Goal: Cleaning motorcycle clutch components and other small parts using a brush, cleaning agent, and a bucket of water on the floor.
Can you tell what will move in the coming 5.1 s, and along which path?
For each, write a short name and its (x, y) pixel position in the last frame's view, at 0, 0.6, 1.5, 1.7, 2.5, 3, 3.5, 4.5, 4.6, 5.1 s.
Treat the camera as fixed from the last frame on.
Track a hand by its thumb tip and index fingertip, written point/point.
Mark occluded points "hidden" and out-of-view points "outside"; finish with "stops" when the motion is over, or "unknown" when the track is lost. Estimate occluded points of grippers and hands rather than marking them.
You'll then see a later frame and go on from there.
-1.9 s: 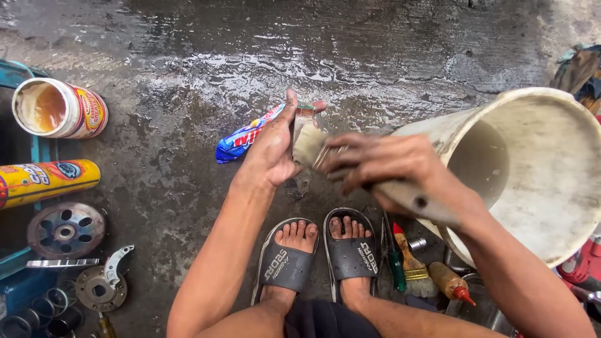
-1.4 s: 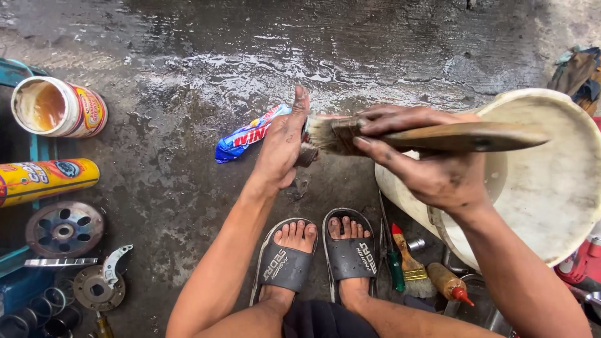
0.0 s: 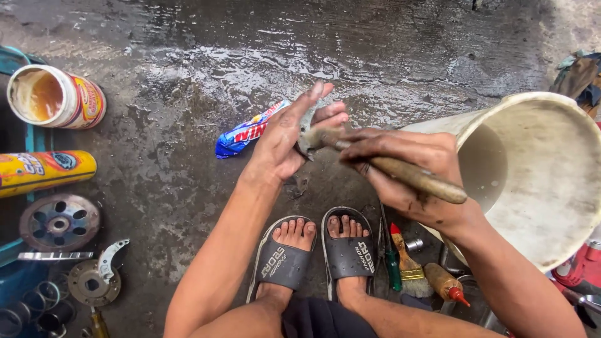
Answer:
wooden-handled paintbrush with pale bristles: (377, 161) (377, 170) (401, 164) (378, 161) (387, 155) (349, 184) (321, 168) (329, 155) stops
curved metal clutch shoe: (305, 127) (300, 119) (295, 120) (304, 117) (304, 133) (269, 125) (275, 125) (409, 117) (408, 124) hidden
left hand: (315, 90)/(331, 86) (311, 91)/(320, 71) (298, 86)/(321, 77) (290, 89)/(320, 67) (304, 85)/(320, 96) (265, 85)/(287, 97) (278, 108)/(285, 92) (410, 81)/(429, 97) (415, 78)/(425, 97) (511, 120)/(510, 31)
right hand: (349, 163)/(342, 159) (356, 170)/(340, 167) (356, 164)/(357, 162) (354, 154)/(343, 154) (358, 150)/(346, 153) (341, 194)/(333, 157) (332, 207)/(315, 176) (486, 80)/(462, 100) (452, 74)/(427, 94) (504, 81)/(489, 74)

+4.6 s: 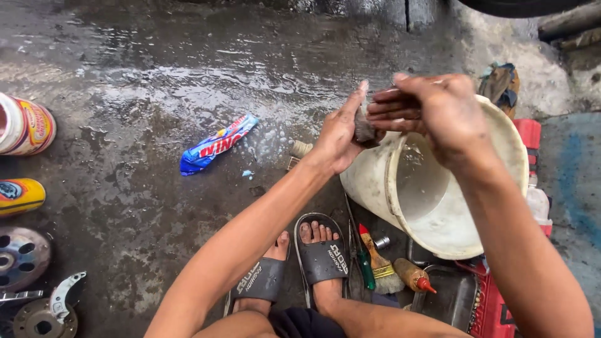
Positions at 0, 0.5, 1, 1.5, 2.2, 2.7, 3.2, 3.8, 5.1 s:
curved metal clutch shoe: (364, 127) hidden hidden hidden hidden (410, 147) (416, 159) (424, 176) hidden
left hand: (365, 86)/(376, 103) (444, 115)/(432, 43) (412, 135)/(437, 126) (403, 137)/(439, 131) (406, 135)/(435, 137) (408, 133)/(438, 139) (406, 134)/(437, 140) (405, 133)/(443, 123) (429, 164)/(448, 141)
right hand: (393, 79)/(376, 98) (433, 83)/(422, 78) (397, 153)/(402, 154) (389, 169)/(392, 163) (392, 144)/(388, 134) (417, 143)/(414, 154) (380, 166)/(378, 164) (433, 198)/(416, 149) (390, 169)/(393, 172)

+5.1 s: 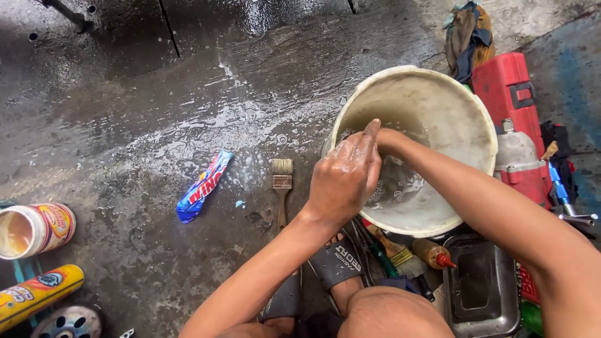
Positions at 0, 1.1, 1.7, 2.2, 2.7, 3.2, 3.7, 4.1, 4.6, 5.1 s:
curved metal clutch shoe: hidden (314, 85) (375, 134) (214, 48) (371, 143) (377, 128) (386, 104) (347, 129) (202, 194) outside
left hand: (370, 151)/(377, 125) (264, 55)/(267, 94) (251, 91)/(267, 126) (264, 81)/(260, 79) (274, 53)/(264, 85) (278, 128)/(277, 130) (299, 94)/(298, 106) (246, 104)/(268, 44) (210, 216)/(216, 207) outside/(153, 330)
right hand: (357, 161)/(364, 161) (319, 113)/(346, 116) (374, 149)/(361, 136) (221, 79)/(226, 68) (381, 159)/(393, 159) (366, 156)/(366, 155) (414, 80)/(358, 105) (365, 133)/(324, 113) (224, 166)/(199, 175) outside/(89, 331)

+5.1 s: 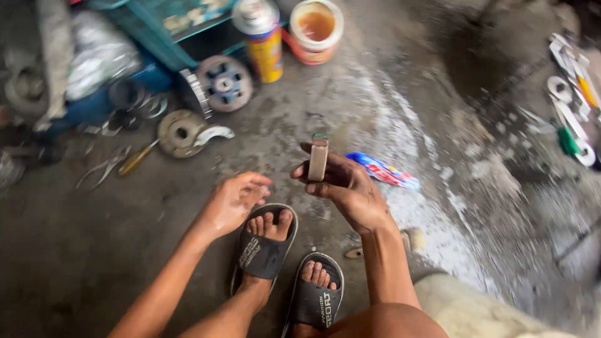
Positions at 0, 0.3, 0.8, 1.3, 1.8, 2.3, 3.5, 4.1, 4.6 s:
curved metal clutch shoe: (318, 158) (230, 145) (192, 155) (173, 167) (173, 167) (165, 168) (171, 154) (189, 155) hidden
left hand: (264, 190)/(270, 180) (225, 184)/(228, 175) (200, 193)/(203, 189) (247, 182)/(251, 178) (299, 172)/(303, 170) (180, 174)/(152, 172) (185, 172)/(180, 176) (286, 165)/(288, 160) (521, 302)/(522, 295)
right hand: (306, 193)/(302, 150) (240, 168)/(237, 150) (195, 177)/(205, 164) (268, 157)/(271, 160) (365, 198)/(364, 198) (358, 203)/(356, 204) (196, 194)/(187, 165) (289, 172)/(282, 150) (515, 318)/(545, 305)

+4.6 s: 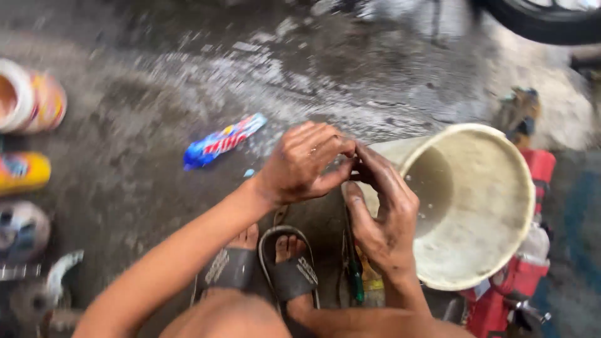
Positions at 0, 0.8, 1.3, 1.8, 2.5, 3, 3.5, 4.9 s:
curved metal clutch shoe: hidden hidden hidden hidden (437, 183) (339, 103) (346, 100) (342, 143)
left hand: (352, 158)/(349, 150) (216, 81)/(219, 70) (231, 100)/(238, 92) unknown
right hand: (353, 181)/(359, 149) (392, 187)/(397, 182) (377, 205)/(378, 201) (387, 179)/(385, 173) (474, 181)/(465, 156) (387, 63)/(379, 61) (383, 49)/(378, 58) (374, 101)/(360, 110)

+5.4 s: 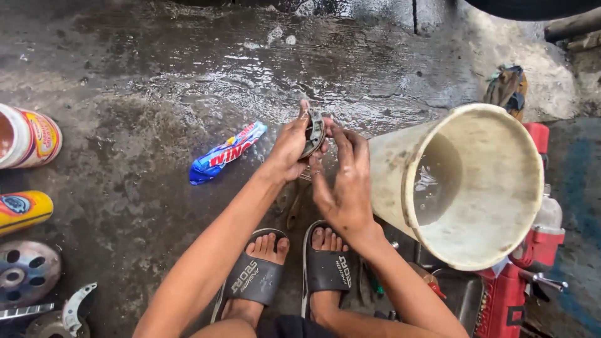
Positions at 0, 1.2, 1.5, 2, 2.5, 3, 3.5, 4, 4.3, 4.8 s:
curved metal clutch shoe: (315, 134) (287, 162) (270, 172) (264, 178) (264, 177) (257, 184) (248, 192) stops
left hand: (302, 103)/(333, 128) (281, 155)/(274, 146) (271, 149)/(281, 162) (264, 158)/(262, 161) (236, 183)/(239, 179) outside outside outside outside outside
right hand: (313, 163)/(335, 127) (293, 146)/(301, 146) (290, 153)/(287, 154) (273, 194)/(272, 170) (269, 186)/(277, 164) outside/(2, 290) outside outside outside outside

